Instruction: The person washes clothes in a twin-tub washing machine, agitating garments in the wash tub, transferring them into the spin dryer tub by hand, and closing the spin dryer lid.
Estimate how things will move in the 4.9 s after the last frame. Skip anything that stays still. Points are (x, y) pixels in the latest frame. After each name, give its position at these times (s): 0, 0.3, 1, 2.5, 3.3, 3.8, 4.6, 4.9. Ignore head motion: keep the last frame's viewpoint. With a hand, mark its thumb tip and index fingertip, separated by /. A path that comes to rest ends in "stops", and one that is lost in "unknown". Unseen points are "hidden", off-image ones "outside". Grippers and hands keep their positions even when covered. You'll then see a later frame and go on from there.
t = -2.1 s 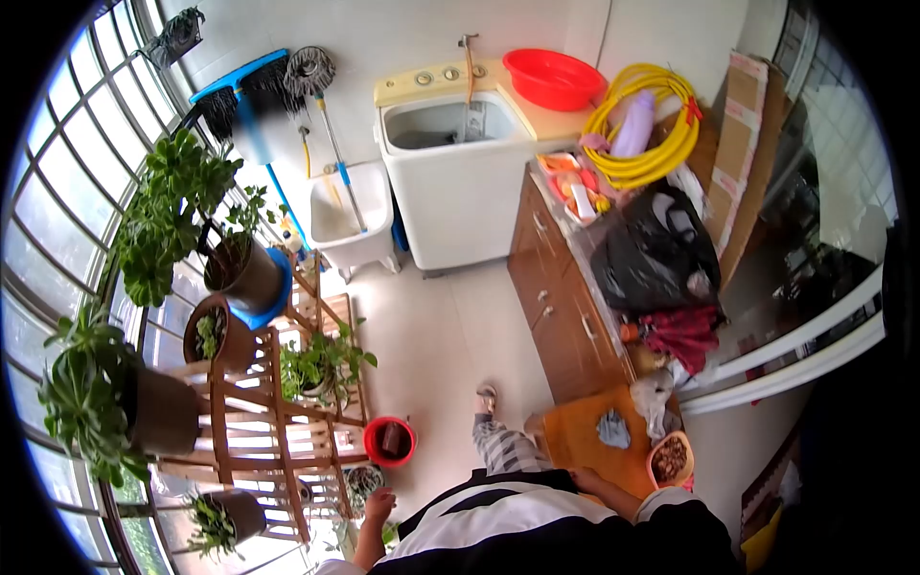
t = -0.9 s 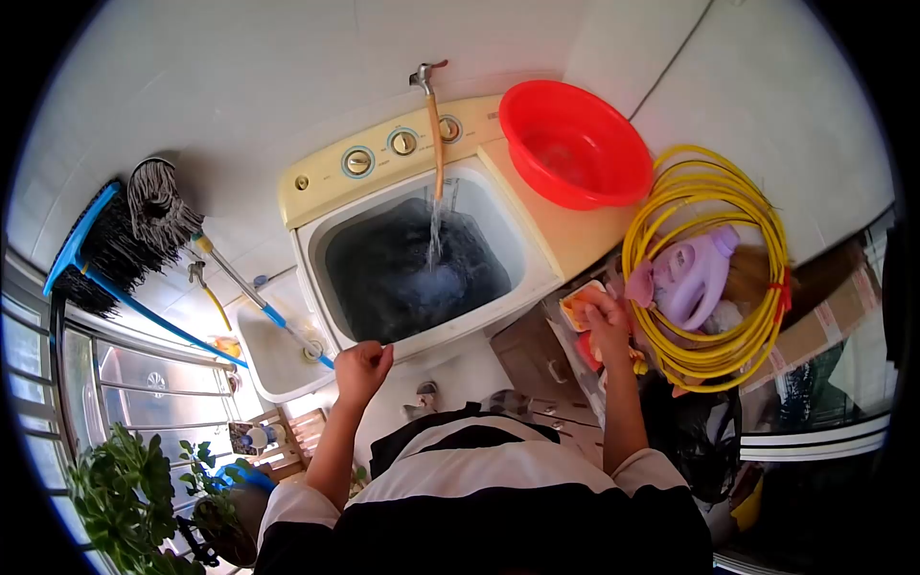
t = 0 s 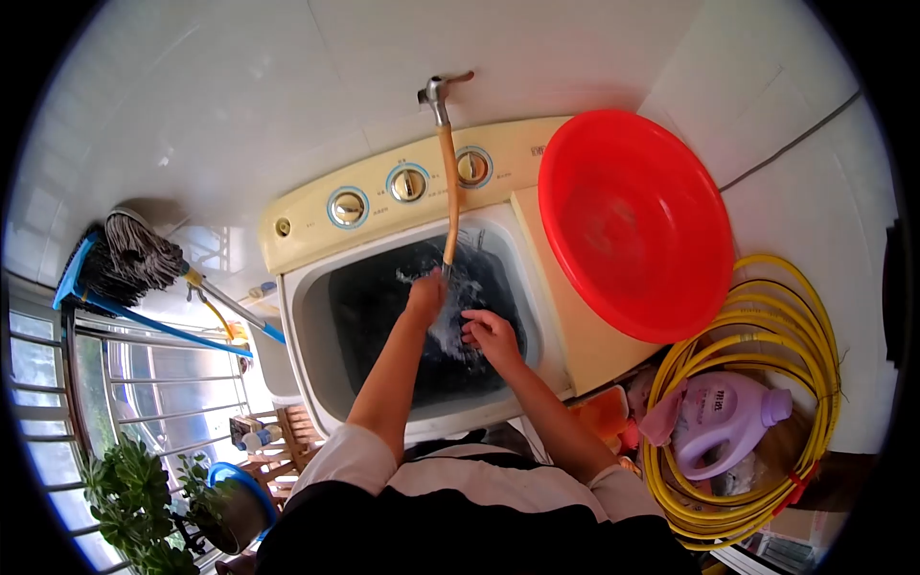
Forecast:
red plastic basin: (635, 224) (635, 224) (635, 224) (222, 412) (224, 410) (260, 382) (232, 402) (250, 380)
left hand: (436, 275)/(437, 278) (447, 155)/(443, 126) (513, 208)/(480, 171) (217, 474)/(216, 463) (204, 432)/(193, 424) (240, 386)/(231, 384) (198, 406)/(198, 410) (233, 387)/(230, 389)
right hand: (474, 324)/(463, 315) (431, 277)/(428, 280) (471, 357)/(476, 334) (464, 385)/(463, 374) stops

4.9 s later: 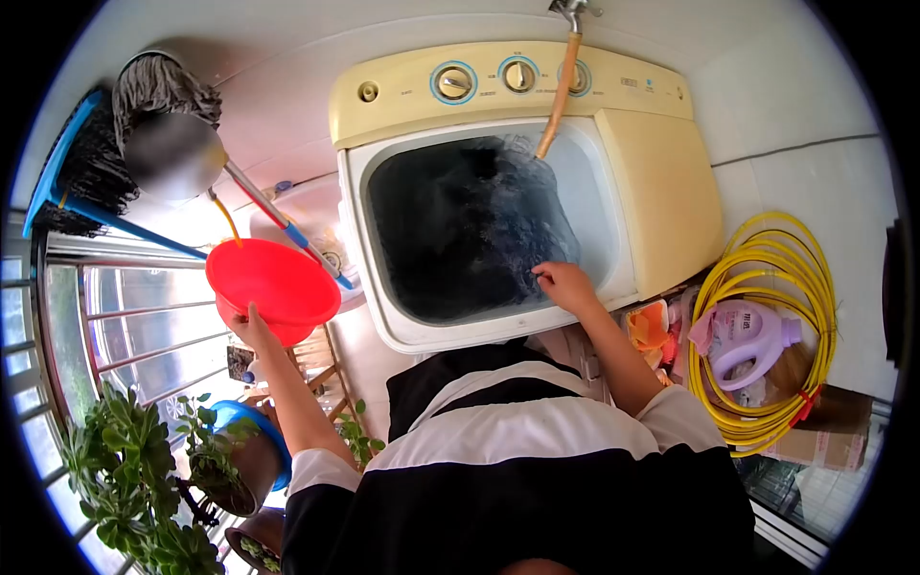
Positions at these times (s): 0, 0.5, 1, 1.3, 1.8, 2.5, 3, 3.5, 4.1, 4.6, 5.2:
red plastic basin: (273, 289) (282, 283) (227, 340) (273, 269) (561, 225) (517, 226) (506, 223) (524, 217) (530, 219) (529, 231) (526, 218)
left hand: (249, 301)/(244, 303) (255, 290)/(254, 301) (155, 413)/(158, 417) (135, 436)/(119, 416) (417, 244)/(415, 247) (407, 236)/(410, 222) (426, 256)/(406, 229) (438, 244)/(424, 242) (436, 236)/(439, 214) (438, 253)/(430, 236) (452, 208)/(445, 193)
right hand: (542, 279)/(537, 271) (546, 270)/(541, 262) (557, 225)/(551, 216) (605, 77)/(612, 61) (587, 4)/(581, 3) (572, 190)/(573, 163) (555, 187)/(565, 165) (592, 208)/(587, 203) (622, 235)/(613, 221) (527, 304)/(510, 269) (564, 281)/(545, 257)

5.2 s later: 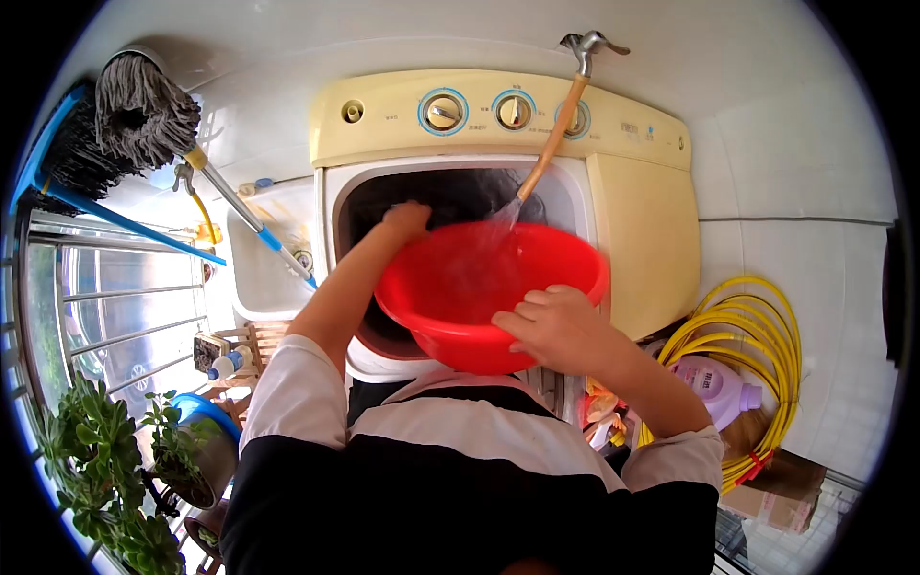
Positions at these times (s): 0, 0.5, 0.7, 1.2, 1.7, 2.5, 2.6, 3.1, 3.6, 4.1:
red plastic basin: (489, 292) (493, 311) (486, 301) (515, 198) (213, 330) (273, 296) (265, 294) (247, 267) stops
left hand: (426, 235)/(422, 217) (505, 249)/(507, 240) (456, 198)/(456, 182) (280, 293)/(274, 275) (158, 450)/(174, 398) (285, 358)/(290, 354) (279, 351)/(285, 345) (259, 303)/(262, 296) (262, 308)/(270, 296) (246, 305)/(252, 301)
right hand: (521, 346)/(505, 322) (522, 314)/(517, 296) (548, 269)/(548, 259) (643, 220)/(622, 203) (282, 412)/(250, 412) (305, 369)/(277, 372) (318, 374)/(290, 376) (332, 376)/(307, 372) (361, 371)/(333, 365) (378, 379)/(355, 373)

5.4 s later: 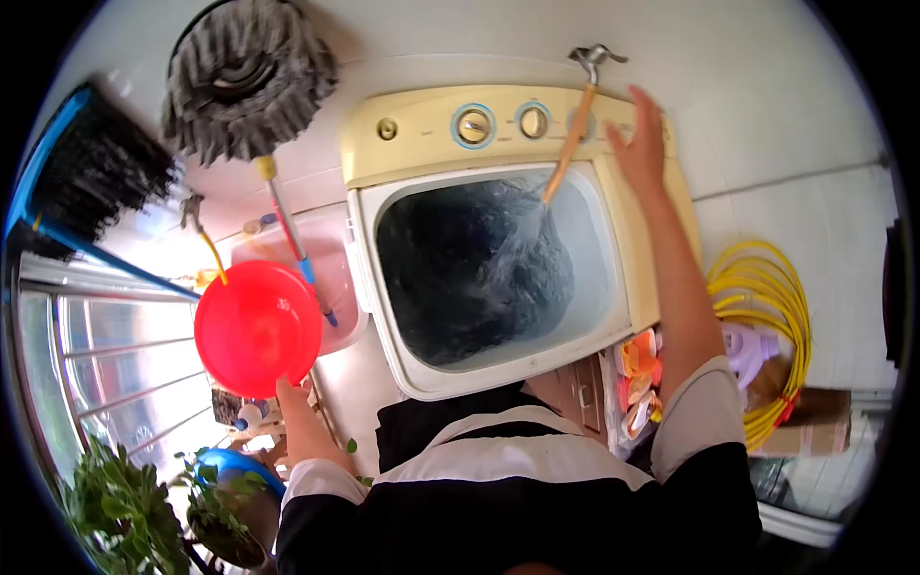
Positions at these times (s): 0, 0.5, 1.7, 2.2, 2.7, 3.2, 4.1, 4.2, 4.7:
red plastic basin: (259, 328) (274, 302) stops
grey string mop: (250, 89) (250, 89) (272, 88) (206, 107) (226, 102) (316, 97) (416, 77) stops
left hand: (284, 365)/(285, 364) (278, 302)/(263, 295) (286, 118)/(290, 121) (243, 148)/(251, 155) (251, 158)/(252, 163) (289, 167)/(277, 169) (377, 261)/(360, 240) (440, 250)/(433, 223) (571, 188)/(576, 170)
right hand: (609, 124)/(632, 88) (601, 59)/(623, 47) (603, 284)/(608, 258) (641, 267)/(666, 253) (663, 285)/(672, 288) (668, 294)/(671, 291) (668, 199)/(685, 204) (631, 167)/(647, 160) (531, 224)/(519, 223)

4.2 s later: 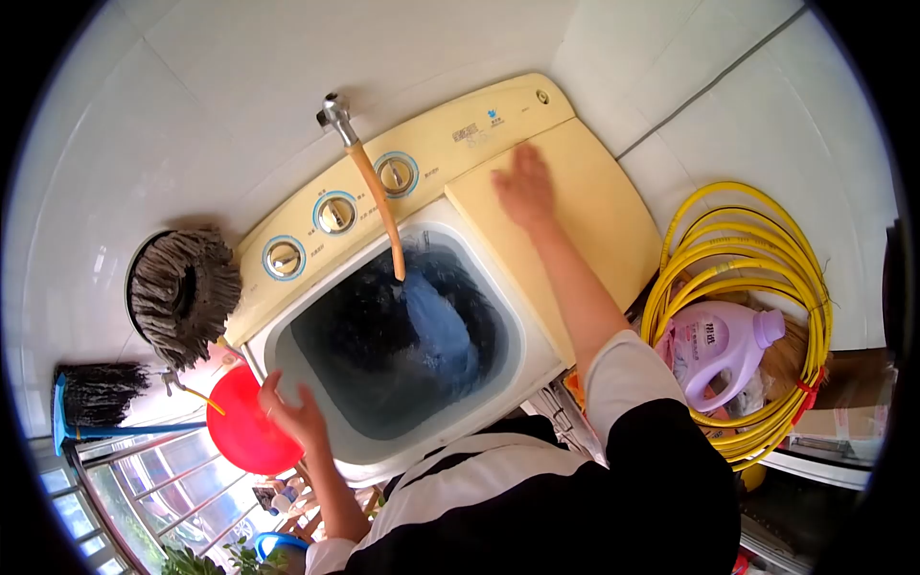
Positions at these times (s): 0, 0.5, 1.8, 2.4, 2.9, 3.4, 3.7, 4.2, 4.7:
coiled yellow hose: (737, 323) (737, 323) (737, 323) (741, 344) (757, 353) (751, 373) (747, 371) (743, 364) (736, 357)
cream spin dryer outer lid: (558, 234) (558, 234) (558, 234) (558, 234) (558, 234) (565, 227) (592, 225) (534, 44) (541, 59)
left hand: (296, 387)/(275, 374) (363, 294)/(355, 274) (435, 274)/(435, 247) (571, 377)/(598, 354) (572, 368)/(601, 353) (590, 372)/(603, 360) (629, 377)/(638, 365) outside (527, 71)/(580, 45)
right hand: (496, 173)/(522, 148) (402, 300)/(398, 298) (431, 358)/(423, 346) (647, 294)/(649, 287) (682, 304)/(685, 305) (686, 312)/(690, 310) (675, 316)/(683, 311) (653, 307)/(658, 300) (588, 277)/(605, 262)

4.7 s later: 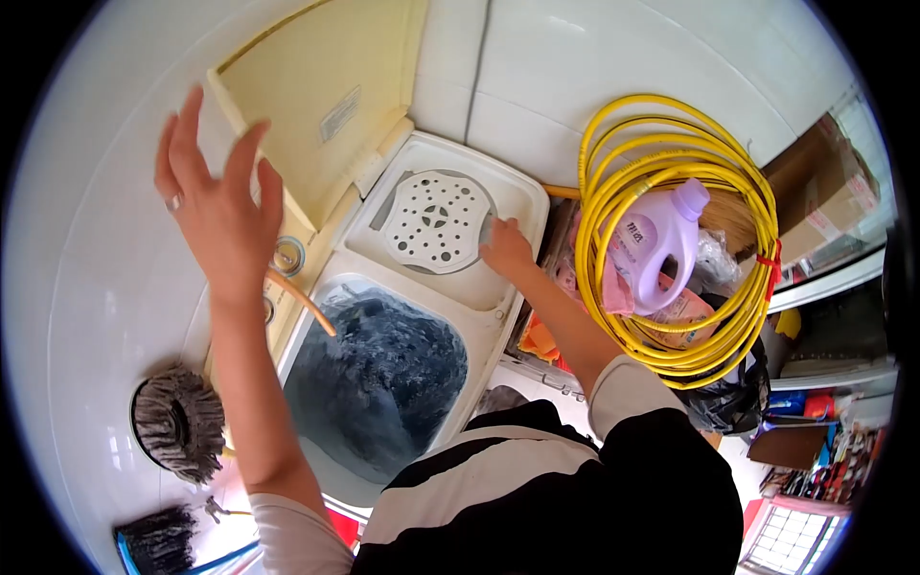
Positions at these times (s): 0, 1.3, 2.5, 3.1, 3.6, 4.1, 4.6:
white perforated inner lid: (437, 221) (363, 180) (370, 172) stops
dark wet garment: hidden hidden (347, 388) (357, 419) (361, 362) hidden hidden
left hand: (250, 163)/(263, 124) (384, 459)/(376, 445) (383, 408)/(376, 407) (345, 447)/(336, 455) (336, 447)/(319, 439) (370, 458)/(359, 454) (374, 462)/(364, 453)
right hand: (485, 249)/(494, 226) (372, 233)/(371, 221) (432, 396)/(404, 381) (401, 427)/(391, 412) (404, 359)/(388, 342) (427, 380)/(418, 370) (430, 381)/(421, 373)

